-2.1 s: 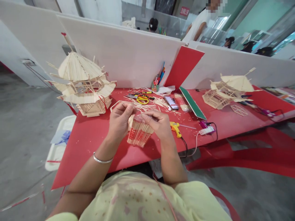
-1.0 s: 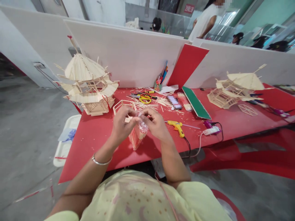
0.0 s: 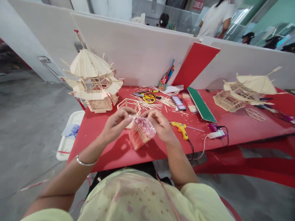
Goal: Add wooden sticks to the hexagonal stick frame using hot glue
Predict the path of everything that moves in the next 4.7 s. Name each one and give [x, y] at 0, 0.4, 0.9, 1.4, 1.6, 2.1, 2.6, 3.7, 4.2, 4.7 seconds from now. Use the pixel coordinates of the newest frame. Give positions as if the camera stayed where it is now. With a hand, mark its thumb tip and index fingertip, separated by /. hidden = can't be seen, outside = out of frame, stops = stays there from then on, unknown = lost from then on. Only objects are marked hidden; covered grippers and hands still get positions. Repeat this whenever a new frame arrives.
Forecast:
plastic bag of wooden sticks: [141, 132] [142, 132] [142, 131] [140, 129] [142, 128] [145, 128] [179, 110] [186, 91] [188, 101] [188, 101]
bunch of wrapped sticks: hidden hidden hidden [131, 124] [130, 125] [129, 122] [87, 105] [161, 109] [157, 112] [155, 121]
left hand: [132, 119]/[128, 122] [132, 126]/[136, 124] [135, 125]/[136, 122] [135, 128]/[136, 123] [140, 129]/[137, 123] [140, 119]/[139, 118] [66, 89]/[93, 92] [163, 105]/[162, 109] [163, 107]/[160, 110] [163, 125]/[161, 125]
right hand: [148, 117]/[149, 121] [150, 116]/[148, 119] [138, 131]/[142, 117] [134, 129]/[136, 125] [132, 130]/[134, 125] [135, 128]/[137, 124] [170, 107]/[176, 105] [182, 91]/[190, 90] [171, 104]/[169, 100] [164, 116]/[164, 116]

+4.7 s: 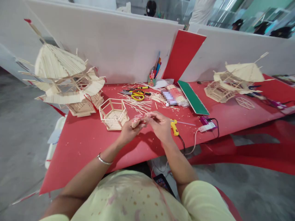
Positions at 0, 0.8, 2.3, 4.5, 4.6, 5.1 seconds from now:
bunch of wrapped sticks: [138, 122] hidden [119, 133] stops
long wooden stick: hidden [143, 123] [143, 138] [133, 126] [125, 124] [141, 112]
long wooden stick: hidden hidden hidden [136, 129] [127, 127] [119, 118]
right hand: [146, 116]/[147, 116] [132, 121]/[132, 120] [126, 139]/[126, 138] [149, 99]/[142, 107] [127, 103]/[119, 108] [138, 97]/[136, 104]

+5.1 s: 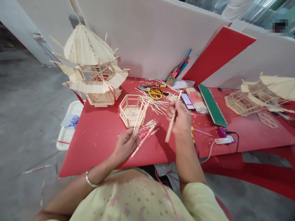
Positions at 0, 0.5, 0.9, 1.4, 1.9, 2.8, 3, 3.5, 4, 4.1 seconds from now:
long wooden stick: [173, 118] [168, 110] [165, 105] [138, 111] [137, 112] [138, 112] [138, 113] [138, 112] [146, 113] [147, 114]
long wooden stick: [141, 117] [155, 113] [151, 114] stops
left hand: [140, 131]/[140, 136] [148, 133]/[147, 135] [138, 126]/[139, 128] [132, 120]/[131, 121] [135, 115]/[136, 119] [140, 122]/[141, 123] [141, 121]/[142, 122] [142, 121]/[141, 123] [148, 130]/[147, 131] [149, 131]/[148, 132]

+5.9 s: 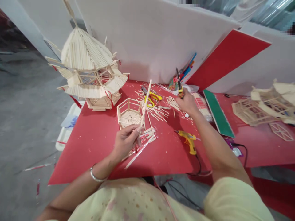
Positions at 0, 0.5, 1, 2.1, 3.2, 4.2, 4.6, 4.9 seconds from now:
long wooden stick: [145, 107] [152, 120] [151, 120] [163, 140] [160, 135] [157, 132] [156, 130] [139, 119]
black and yellow snips: [180, 88] [157, 147] [151, 148] [148, 162] [146, 157] [144, 157] [145, 158] [156, 145]
left hand: [141, 128]/[142, 132] [141, 147]/[140, 152] [135, 146]/[138, 150] [140, 157]/[145, 159] [134, 152]/[138, 153] [135, 148]/[138, 150] [135, 149]/[138, 150] [135, 143]/[133, 145]
right hand: [176, 99]/[177, 92] [165, 158]/[159, 137] [158, 157]/[153, 138] [145, 168]/[148, 147] [146, 166]/[146, 144] [145, 166]/[144, 143] [145, 165]/[145, 143] [152, 152]/[156, 135]

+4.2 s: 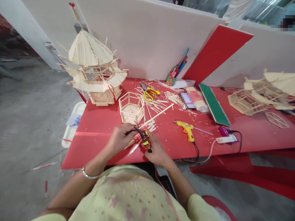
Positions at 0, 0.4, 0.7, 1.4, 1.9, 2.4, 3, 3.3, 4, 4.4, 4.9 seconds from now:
long wooden stick: [155, 117] [155, 116] [139, 106] [131, 105] [133, 107] stops
black and yellow snips: [145, 139] [146, 140] [155, 128] [160, 110] stops
left hand: [137, 131]/[139, 133] [137, 132]/[139, 134] [137, 126]/[135, 129] [137, 119]/[136, 122] [137, 115]/[137, 118] [137, 116]/[138, 118] [129, 111]/[127, 117] [131, 114]/[132, 120] [134, 116]/[134, 119] [133, 115]/[132, 120] [131, 115]/[131, 117]
right hand: [147, 151]/[145, 130] [147, 149]/[146, 130] [152, 137]/[155, 122] [148, 99]/[148, 101] [130, 100]/[134, 104] [131, 101]/[135, 105] stops

